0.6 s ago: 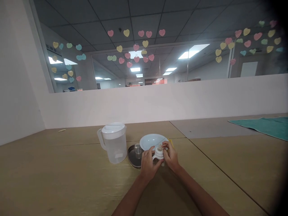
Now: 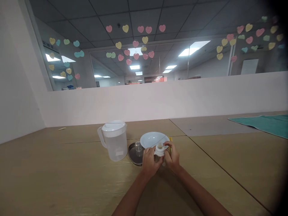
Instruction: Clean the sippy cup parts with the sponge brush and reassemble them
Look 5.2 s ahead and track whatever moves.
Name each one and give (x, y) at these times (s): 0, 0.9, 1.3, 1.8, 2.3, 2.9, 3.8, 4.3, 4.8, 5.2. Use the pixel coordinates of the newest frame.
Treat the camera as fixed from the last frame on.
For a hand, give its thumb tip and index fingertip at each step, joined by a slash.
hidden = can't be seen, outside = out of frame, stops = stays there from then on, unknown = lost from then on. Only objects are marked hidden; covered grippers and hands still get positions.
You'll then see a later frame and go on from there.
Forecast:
clear plastic dome cap: (139, 149) (139, 149) (138, 149) (138, 149) (155, 144) (152, 142) (159, 147) (159, 146) (159, 146) (161, 146)
left hand: (162, 156)/(159, 147) (161, 157)/(157, 147) (151, 155)/(148, 143) (140, 150)/(139, 147) (155, 151)/(154, 142) (152, 149)/(148, 140) (160, 153)/(157, 142) (159, 154)/(156, 143) (161, 157)/(149, 140) (164, 158)/(159, 147)
right hand: (166, 151)/(164, 144) (157, 149)/(158, 145) (157, 150)/(158, 147) (156, 150)/(158, 144) (157, 150)/(162, 139) (156, 151)/(160, 139) (157, 149)/(161, 149) (157, 149)/(161, 150) (161, 147)/(161, 140) (160, 145)/(160, 145)

